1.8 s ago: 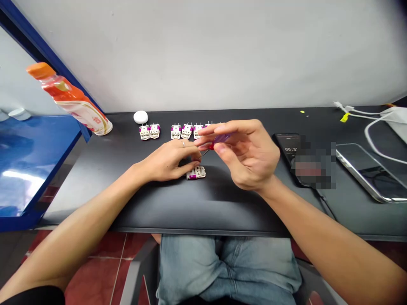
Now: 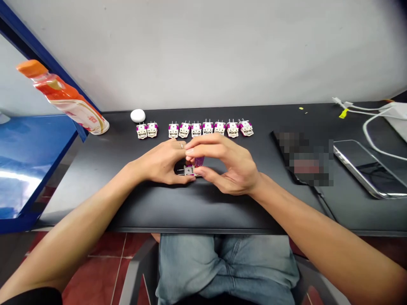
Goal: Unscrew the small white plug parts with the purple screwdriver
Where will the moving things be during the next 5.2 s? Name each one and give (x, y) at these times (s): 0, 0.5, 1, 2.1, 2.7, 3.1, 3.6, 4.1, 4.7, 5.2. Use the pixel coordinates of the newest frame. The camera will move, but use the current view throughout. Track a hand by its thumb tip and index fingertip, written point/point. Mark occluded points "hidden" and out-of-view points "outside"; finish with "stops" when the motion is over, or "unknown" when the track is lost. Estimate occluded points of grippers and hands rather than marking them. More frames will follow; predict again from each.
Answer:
purple screwdriver: (198, 161) (202, 155) (203, 160) (201, 160) (204, 156) (202, 154) (204, 153) stops
right hand: (195, 169)/(184, 154) (200, 160)/(187, 143) (197, 166)/(187, 153) (195, 167)/(188, 153) (202, 161)/(191, 145) (200, 162)/(190, 147) (201, 161)/(195, 147) (203, 157)/(189, 139) (202, 156)/(193, 131) (204, 157)/(193, 138)

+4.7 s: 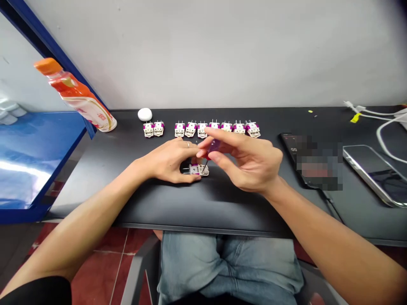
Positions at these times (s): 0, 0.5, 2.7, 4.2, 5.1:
purple screwdriver: (212, 149) (209, 150) (212, 153) (216, 146) (220, 139)
right hand: (209, 156)/(202, 131) (210, 157)/(201, 137) (208, 158)/(201, 145) (214, 153)/(210, 129) (217, 146)/(214, 124)

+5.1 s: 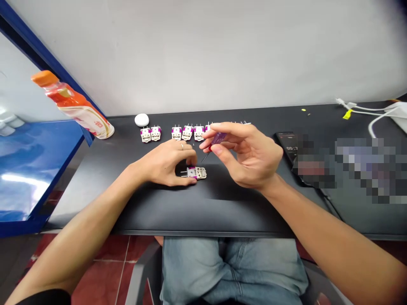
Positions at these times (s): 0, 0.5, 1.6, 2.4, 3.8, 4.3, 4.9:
purple screwdriver: (215, 142) (214, 143) (212, 146) (219, 140) (206, 148) (204, 152) (207, 147)
white and purple plug part: (196, 173) (187, 177) (165, 134) (167, 132) stops
white and purple plug part: (176, 133) (176, 133) (176, 133) (193, 167) (197, 170) stops
left hand: (194, 179)/(192, 168) (187, 184)/(187, 172) (168, 140)/(169, 126) (196, 174)/(194, 158) (199, 177)/(193, 167) (199, 178)/(193, 168) (200, 179)/(196, 166)
right hand: (213, 149)/(208, 128) (212, 149)/(207, 130) (211, 151)/(206, 132) (214, 146)/(215, 126) (205, 152)/(195, 134) (201, 156)/(195, 139) (205, 154)/(196, 133)

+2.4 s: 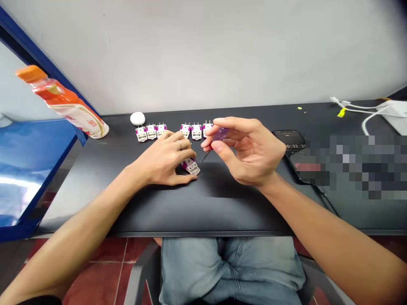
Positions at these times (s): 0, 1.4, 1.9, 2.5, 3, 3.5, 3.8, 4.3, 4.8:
purple screwdriver: (217, 138) (204, 147) (202, 151) (205, 146) (205, 149) (204, 147) (206, 146) (204, 151) (205, 147)
left hand: (194, 173)/(192, 157) (197, 176)/(191, 166) (197, 178)/(191, 167) (198, 178)/(194, 165) (198, 177)/(192, 166) stops
right hand: (212, 145)/(213, 124) (203, 151)/(192, 133) (199, 156)/(192, 138) (203, 153)/(193, 132) (200, 154)/(193, 135) (204, 151)/(191, 134) (205, 150)/(194, 133) (200, 154)/(194, 143) (205, 150)/(193, 140)

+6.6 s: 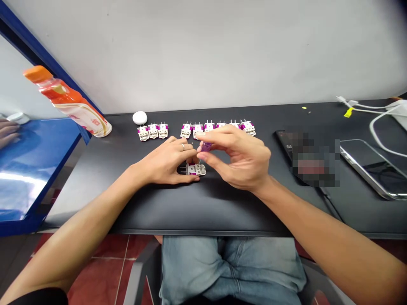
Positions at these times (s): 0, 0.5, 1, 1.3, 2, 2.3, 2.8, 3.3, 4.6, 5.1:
purple screwdriver: (205, 148) (205, 147) (205, 147) (204, 148) (208, 144) (208, 143) (214, 140) (215, 141) (200, 160) (203, 152)
left hand: (198, 178)/(194, 166) (198, 178)/(194, 166) (198, 178)/(194, 166) (198, 178)/(193, 166) (200, 178)/(195, 166) (201, 173)/(195, 166) (198, 168)/(194, 166) (184, 145)/(187, 138) (193, 174)/(191, 166) (194, 174)/(192, 165)
right hand: (201, 156)/(194, 138) (206, 151)/(194, 131) (203, 153)/(193, 136) (201, 155)/(192, 136) (207, 152)/(203, 129) (206, 153)/(201, 131) (211, 149)/(213, 128) (212, 148)/(216, 125) (199, 163)/(186, 150) (203, 157)/(191, 139)

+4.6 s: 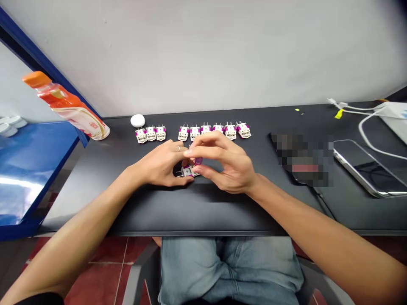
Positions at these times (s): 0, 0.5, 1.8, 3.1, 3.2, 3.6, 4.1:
purple screwdriver: (197, 161) (200, 153) stops
right hand: (196, 164)/(183, 152) (200, 158)/(188, 141) (199, 159)/(191, 147) (197, 159)/(186, 145) (200, 155)/(186, 138) (198, 159)/(186, 140) (200, 158)/(187, 142)

